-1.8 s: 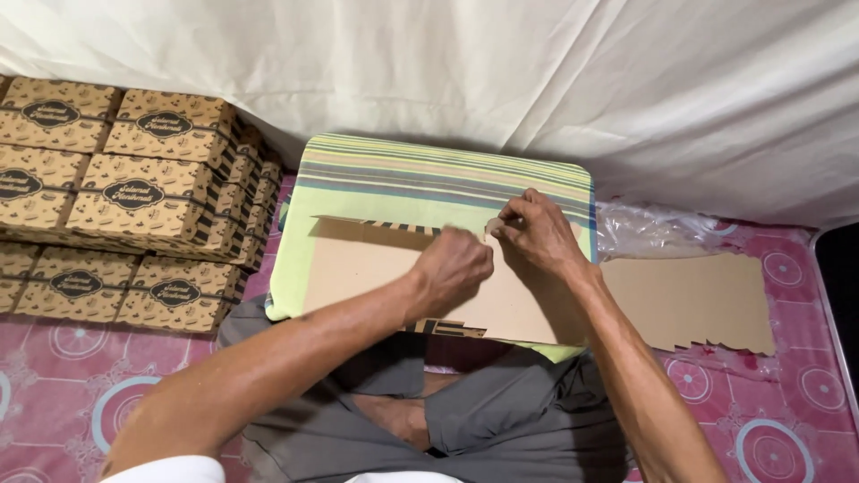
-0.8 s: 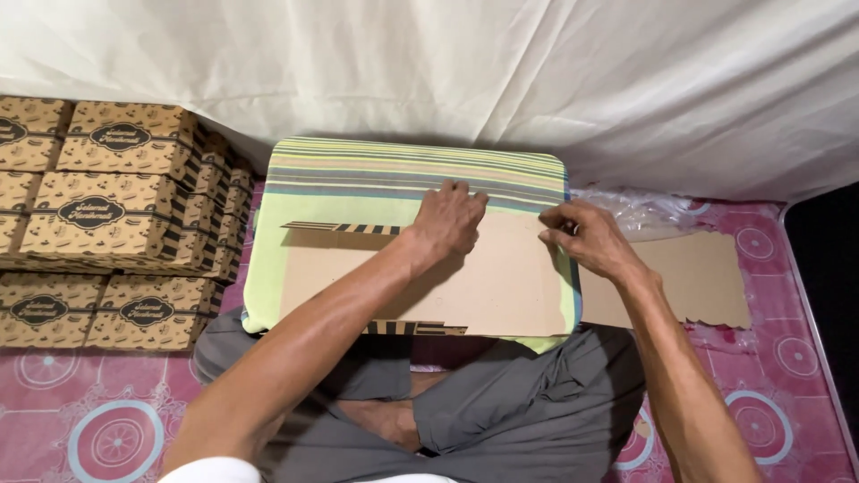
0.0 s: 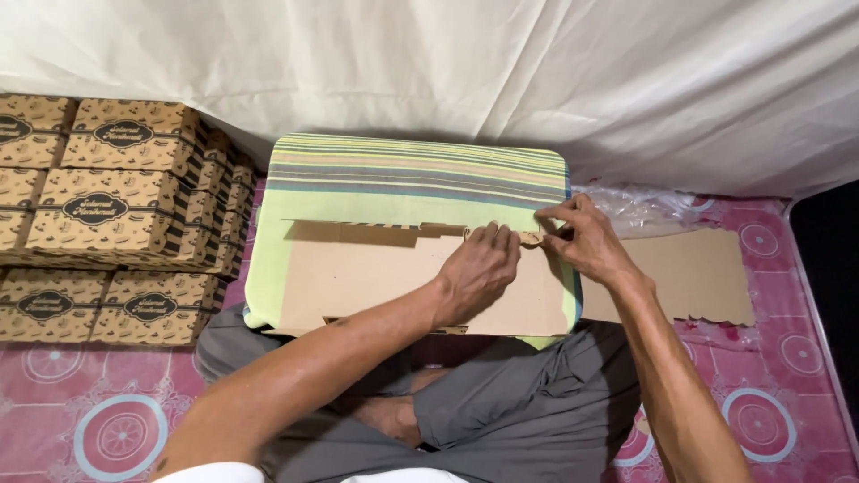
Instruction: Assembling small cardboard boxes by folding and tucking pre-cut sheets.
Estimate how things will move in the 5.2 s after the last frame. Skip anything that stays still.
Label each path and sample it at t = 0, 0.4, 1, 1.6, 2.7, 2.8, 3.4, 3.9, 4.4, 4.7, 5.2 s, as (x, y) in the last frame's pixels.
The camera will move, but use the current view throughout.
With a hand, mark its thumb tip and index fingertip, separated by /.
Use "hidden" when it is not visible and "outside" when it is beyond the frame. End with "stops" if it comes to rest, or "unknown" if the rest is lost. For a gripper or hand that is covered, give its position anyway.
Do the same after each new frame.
printed cardboard box sheet: (424, 278) (427, 279) (421, 277) (420, 279) (428, 285) (427, 284) (425, 289) (438, 290) (431, 262) (425, 238) (421, 229)
left hand: (499, 265)/(509, 240) (506, 290)/(515, 242) (476, 273)/(492, 232) (510, 282)/(520, 239) (397, 226)/(388, 222) (410, 233)/(391, 222) (408, 240)/(393, 231) (367, 230)/(363, 230) (355, 219)/(333, 196) (342, 208)/(328, 193) (322, 203)/(306, 203)
right hand: (548, 244)/(538, 219) (549, 262)/(530, 241) (539, 257)/(528, 236) (548, 235)/(553, 227) (527, 240)/(531, 237) (524, 242)/(524, 232) (494, 253)/(477, 232) (527, 254)/(479, 246) (531, 241)/(492, 237) (531, 240)/(495, 232) (514, 245)/(479, 238)

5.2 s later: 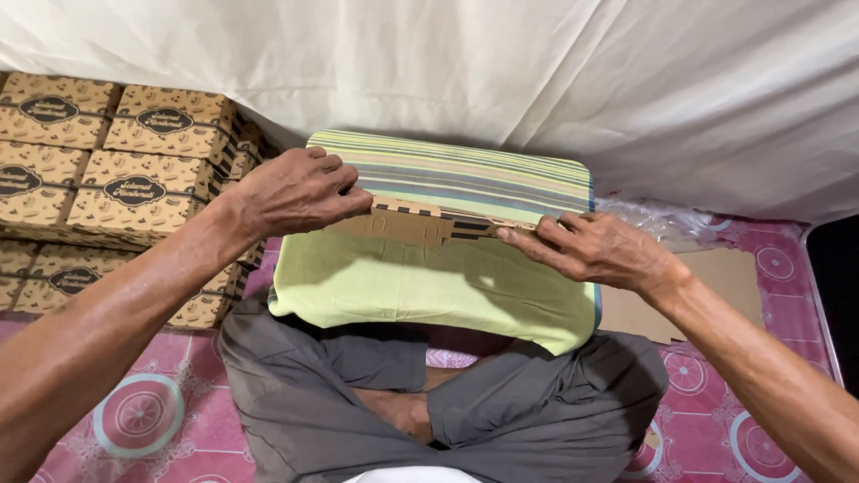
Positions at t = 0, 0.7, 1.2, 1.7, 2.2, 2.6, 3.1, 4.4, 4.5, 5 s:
printed cardboard box sheet: (450, 224) (444, 244) (441, 241) (439, 243) (443, 243) (439, 242) (437, 243) (444, 240) stops
left hand: (357, 194)/(342, 193) (359, 275)/(390, 264) (361, 277)/(388, 263) (380, 321)/(383, 264) (396, 285)/(378, 285) (388, 292)/(382, 292) (310, 287)/(301, 292) (377, 324)/(397, 283) stops
right hand: (537, 244)/(505, 236) (502, 291)/(470, 294) (496, 298)/(470, 294) (455, 336)/(443, 302) (406, 336)/(404, 292) (414, 330)/(401, 286) (412, 331)/(400, 289) (514, 343)/(522, 303) (527, 342)/(537, 303) (492, 342)/(507, 299)

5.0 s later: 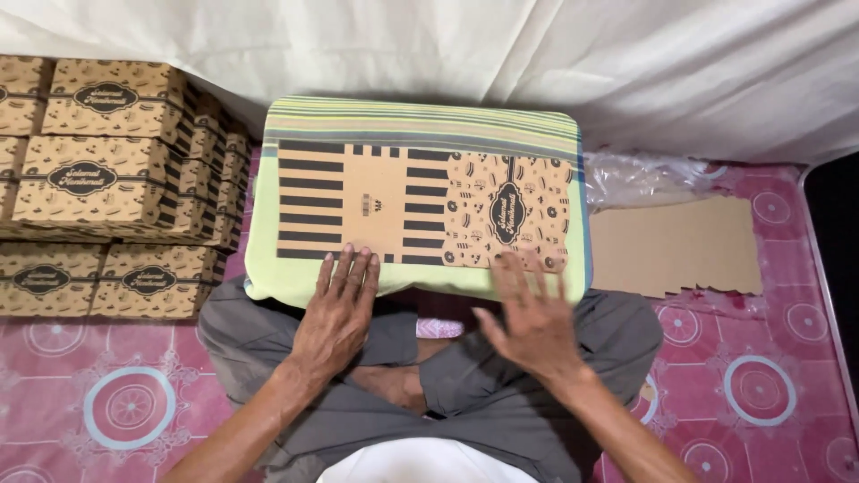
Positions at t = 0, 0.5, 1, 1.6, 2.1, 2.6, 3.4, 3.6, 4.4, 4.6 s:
left hand: (361, 299)/(379, 257) (459, 295)/(456, 253) (293, 239)/(284, 213) (447, 145)/(423, 160) (529, 162)/(503, 167) (553, 176)/(547, 170) (374, 132)/(341, 159) (373, 143)/(349, 156) (376, 152)/(356, 152) (379, 170)/(364, 145)
right hand: (479, 308)/(491, 262) (448, 301)/(456, 256) (439, 313)/(456, 257) (435, 312)/(455, 258) (435, 313)/(458, 257) (438, 313)/(462, 260) (433, 316)/(461, 256) (464, 249)/(467, 242) (416, 159)/(445, 171) (414, 161)/(438, 158)

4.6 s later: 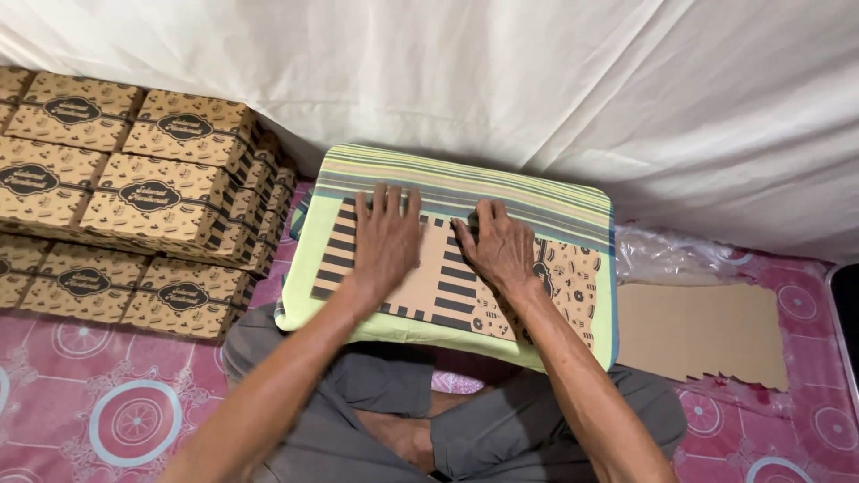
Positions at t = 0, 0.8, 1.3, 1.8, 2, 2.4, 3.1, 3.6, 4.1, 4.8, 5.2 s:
left hand: (424, 222)/(413, 197) (390, 242)/(373, 204) (458, 237)/(444, 247) (421, 221)/(418, 231) (365, 210)/(360, 219) (312, 185)/(314, 198) (433, 254)/(437, 218) (431, 254)/(428, 218) (464, 278)/(444, 234) (373, 256)/(369, 220) (381, 263)/(367, 223)
right hand: (458, 218)/(480, 219) (447, 292)/(473, 235) (451, 295)/(475, 239) (449, 297)/(473, 242) (448, 298)/(471, 241) (447, 299)/(471, 242) (443, 279)/(454, 235) (555, 294)/(574, 257) (570, 300)/(590, 261) (569, 295)/(585, 258) (463, 282)/(475, 242)

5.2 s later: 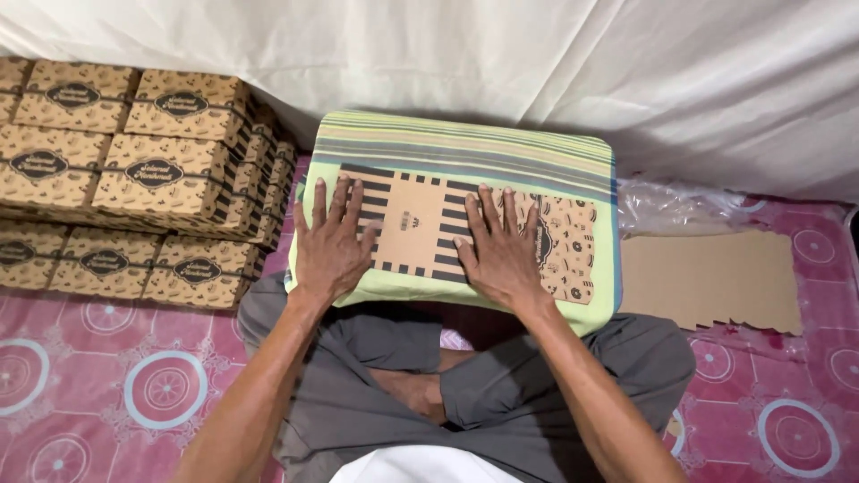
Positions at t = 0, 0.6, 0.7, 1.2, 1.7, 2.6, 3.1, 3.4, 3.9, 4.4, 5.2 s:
printed cardboard box sheet: (454, 232) (459, 231) (460, 232) (465, 230) (470, 237) (468, 230) (472, 224) (479, 226) (457, 234) stops
left hand: (375, 225)/(359, 186) (395, 226)/(364, 185) (395, 225)/(366, 185) (398, 225)/(369, 188) (463, 224)/(455, 186) (463, 217)/(454, 178) (469, 212)/(454, 174) (468, 215)/(454, 177) (393, 212)/(381, 177) (522, 242)/(523, 206) (357, 205)/(348, 165)
right hand: (458, 240)/(469, 199) (459, 240)/(472, 198) (459, 242)/(473, 198) (464, 240)/(477, 197) (469, 247)/(478, 202) (471, 239)/(477, 196) (478, 233)/(479, 193) (478, 232)/(485, 193) (541, 252)/(561, 210) (558, 244)/(561, 208) (423, 226)/(420, 181)

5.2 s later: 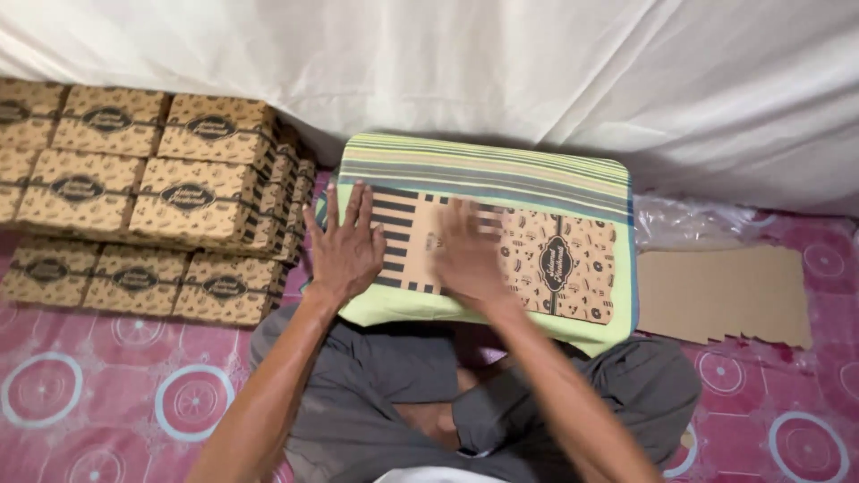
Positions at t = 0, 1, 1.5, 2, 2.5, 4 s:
left hand: (378, 230)/(368, 190) (375, 232)/(366, 192) (489, 255)/(480, 251) (457, 239)/(448, 205) (370, 224)/(347, 196) (388, 228)/(367, 210)
right hand: (442, 249)/(439, 206) (566, 261)/(586, 227) (559, 264)/(583, 229) (570, 268)/(586, 234) (555, 265)/(565, 228) (571, 235)/(567, 216)

